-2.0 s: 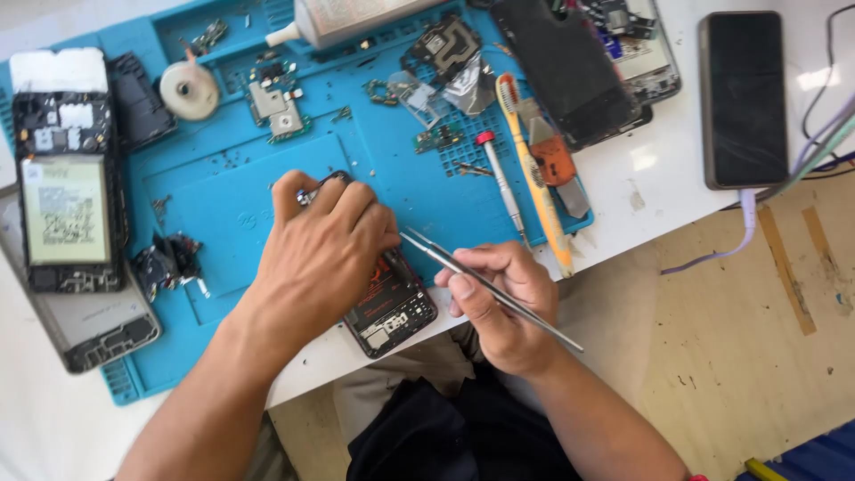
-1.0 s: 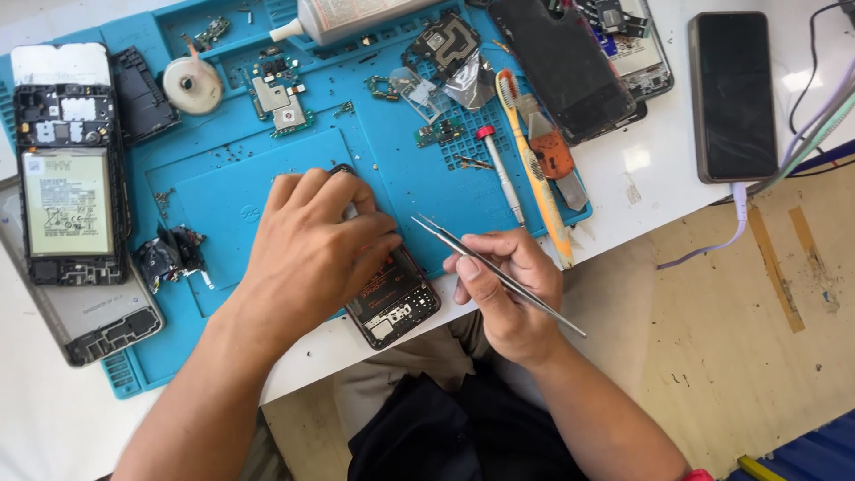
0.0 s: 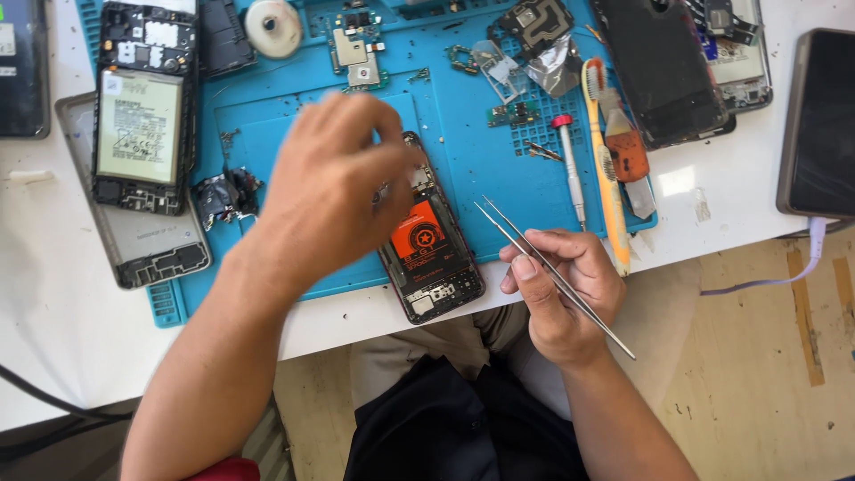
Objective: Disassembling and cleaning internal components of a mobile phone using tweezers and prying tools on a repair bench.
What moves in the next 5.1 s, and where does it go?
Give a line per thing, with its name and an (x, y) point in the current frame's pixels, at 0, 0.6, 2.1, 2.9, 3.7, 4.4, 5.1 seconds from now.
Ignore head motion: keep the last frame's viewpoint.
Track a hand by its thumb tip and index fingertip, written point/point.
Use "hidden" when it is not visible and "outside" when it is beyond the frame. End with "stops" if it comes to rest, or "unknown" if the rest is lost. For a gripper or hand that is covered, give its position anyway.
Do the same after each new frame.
metal tweezers: (556, 278) (521, 276) (514, 277) (513, 278) (510, 275) (507, 273) (533, 286)
left hand: (406, 159)/(417, 168) (397, 136)/(383, 100) (434, 237)/(411, 137) (436, 235)/(411, 139) (432, 236)/(408, 139) (432, 235)/(410, 136) (453, 197)/(442, 199)
right hand: (521, 263)/(530, 242) (490, 265)/(492, 240) (482, 257)/(482, 239) (482, 254)/(479, 237) (477, 252)/(477, 230) (473, 247)/(475, 229) (505, 255)/(497, 236)

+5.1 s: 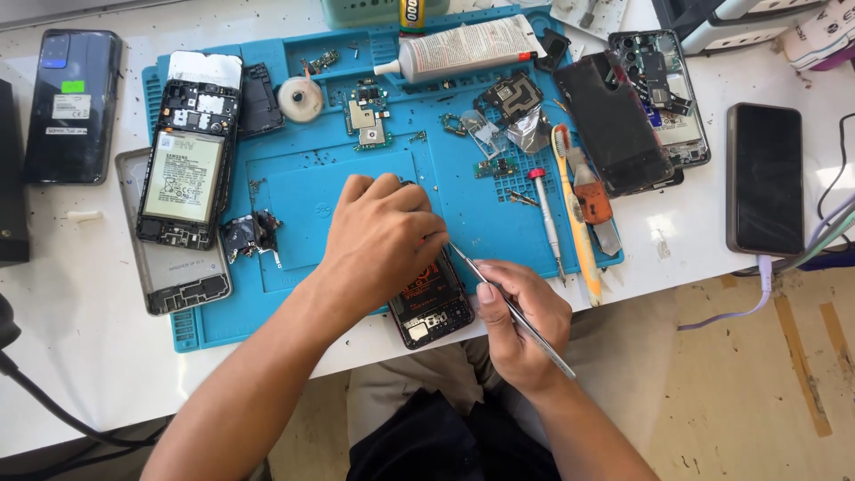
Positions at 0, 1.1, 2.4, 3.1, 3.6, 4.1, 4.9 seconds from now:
metal tweezers: (512, 309) (540, 413) (580, 362) (582, 364) (592, 361) (586, 364) (560, 364)
left hand: (444, 235)/(435, 237) (425, 221)/(406, 234) (390, 239)/(395, 214) (409, 226)/(378, 243) (391, 241)/(359, 256) (433, 296)/(430, 292) (477, 313)/(468, 319)
right hand: (487, 281)/(481, 266) (520, 396)/(514, 397) (569, 348)/(569, 350) (572, 350)/(571, 352) (584, 350)/(585, 348) (584, 353)/(576, 352) (547, 355)/(552, 360)

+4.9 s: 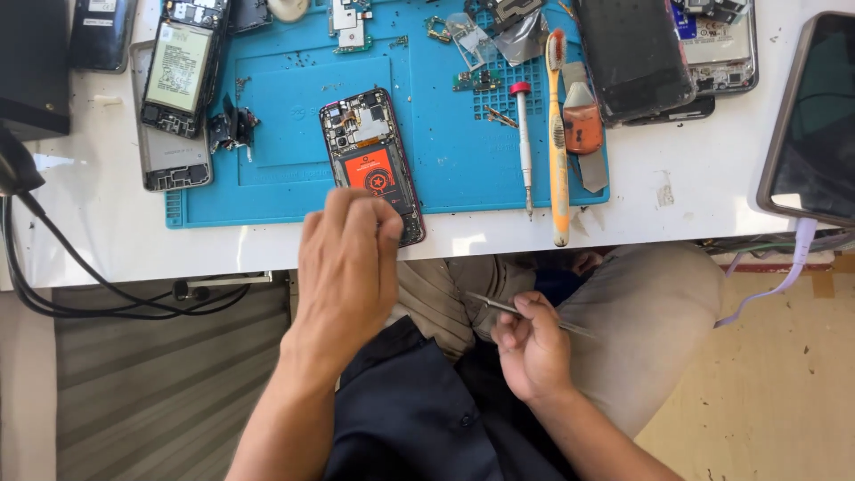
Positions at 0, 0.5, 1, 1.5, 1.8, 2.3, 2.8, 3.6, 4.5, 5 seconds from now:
metal tweezers: (530, 315) (614, 395) (618, 374) (606, 361) (590, 353) (653, 336) (517, 260) (393, 224) (444, 220) (484, 214)
opened phone with orange battery: (373, 171) (373, 171) (373, 171) (373, 171) (373, 171) (373, 171) (373, 171) (368, 170) (386, 164) (386, 158)
left hand: (389, 218)/(388, 227) (546, 344)/(510, 345) (464, 309)/(444, 257) (521, 313)/(522, 283) (496, 349)/(501, 331) outside/(269, 1) (303, 11)/(289, 33) (299, 101)/(301, 112) (314, 118)/(289, 123) (318, 129)/(289, 124)
right hand: (518, 304)/(522, 311) (578, 371)/(572, 374) (601, 356)/(592, 360) (596, 347)/(591, 351) (581, 340)/(577, 341) (611, 350)/(616, 335) (509, 279)/(531, 250) (345, 259)/(368, 204) (406, 242)/(421, 206) (449, 230)/(478, 191)

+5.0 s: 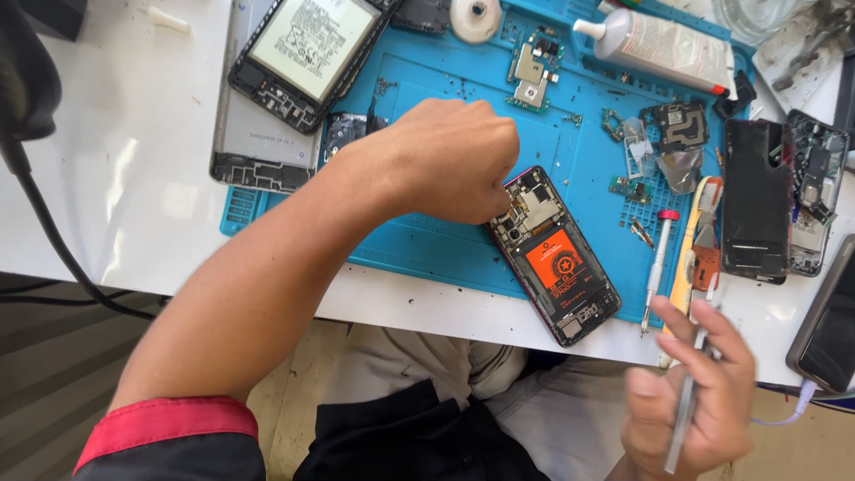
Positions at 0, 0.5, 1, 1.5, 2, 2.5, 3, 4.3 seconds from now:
metal tweezers: (692, 374) (676, 340) (590, 309) (561, 306) (563, 308) (558, 306) (551, 307) (544, 306)
left hand: (478, 190)/(456, 177) (474, 163)/(455, 157) (502, 201)/(471, 141) (484, 208)/(463, 144) (478, 205)/(463, 144) (471, 203)/(463, 154) (466, 198)/(460, 157) (474, 203)/(492, 164)
right hand: (643, 373)/(667, 336) (685, 367)/(687, 290) (559, 288)/(575, 272) (527, 284)/(533, 278) (529, 284)/(537, 284) (526, 283)/(533, 280) (516, 275)/(523, 274) (511, 268)/(522, 273)

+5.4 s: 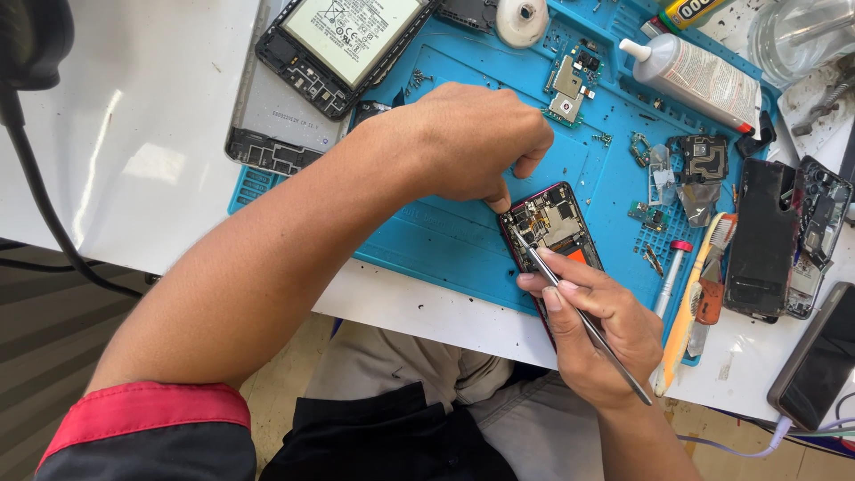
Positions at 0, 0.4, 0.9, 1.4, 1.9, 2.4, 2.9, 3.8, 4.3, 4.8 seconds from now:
metal tweezers: (583, 317) (588, 316) (599, 305) (611, 292) (619, 293) (611, 297) (602, 293) stops
left hand: (496, 212)/(514, 172) (489, 195)/(509, 213) (487, 198)/(493, 227) (489, 198)/(477, 207) (481, 196)/(476, 213) (480, 196)/(484, 213) (473, 157)/(488, 165) (533, 213)/(560, 255) (483, 193)/(487, 210) (485, 201)/(485, 210)
right hand: (551, 297)/(561, 297) (555, 294)/(565, 293) (566, 286)/(571, 276) (584, 272)/(586, 267) (598, 273)/(600, 270) (584, 276)/(588, 276) (579, 274)/(582, 273) (576, 277)/(579, 275) (579, 278)/(582, 277) (571, 279)/(576, 276)

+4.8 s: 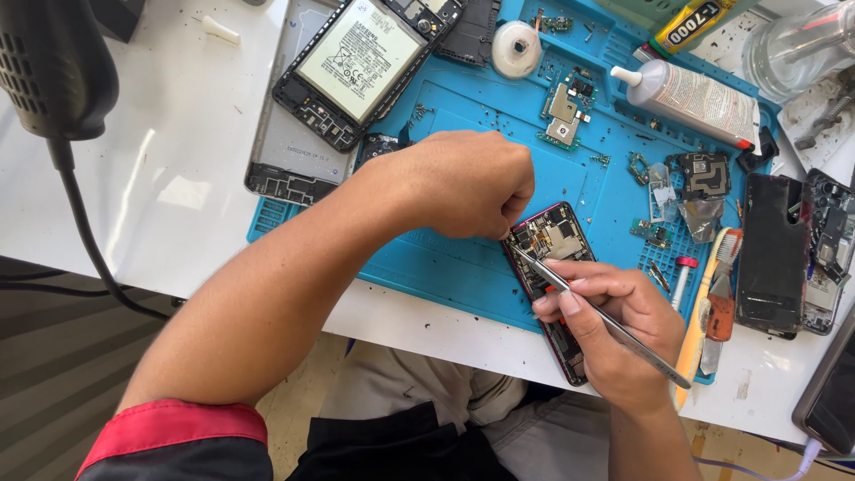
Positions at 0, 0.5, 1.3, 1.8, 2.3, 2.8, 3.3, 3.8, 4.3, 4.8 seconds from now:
metal tweezers: (601, 315) (592, 318) (596, 317) (600, 317) (598, 316) (601, 314) (604, 317) (597, 320) (593, 320) (584, 325)
right hand: (570, 296)/(575, 294) (558, 296)/(554, 278) (560, 294)/(548, 271) (549, 288)/(540, 267) (551, 287)/(549, 269) (548, 289)/(554, 271) (560, 288)/(562, 285) (553, 288)/(560, 289) (550, 289)/(557, 287) (541, 285)/(548, 292)

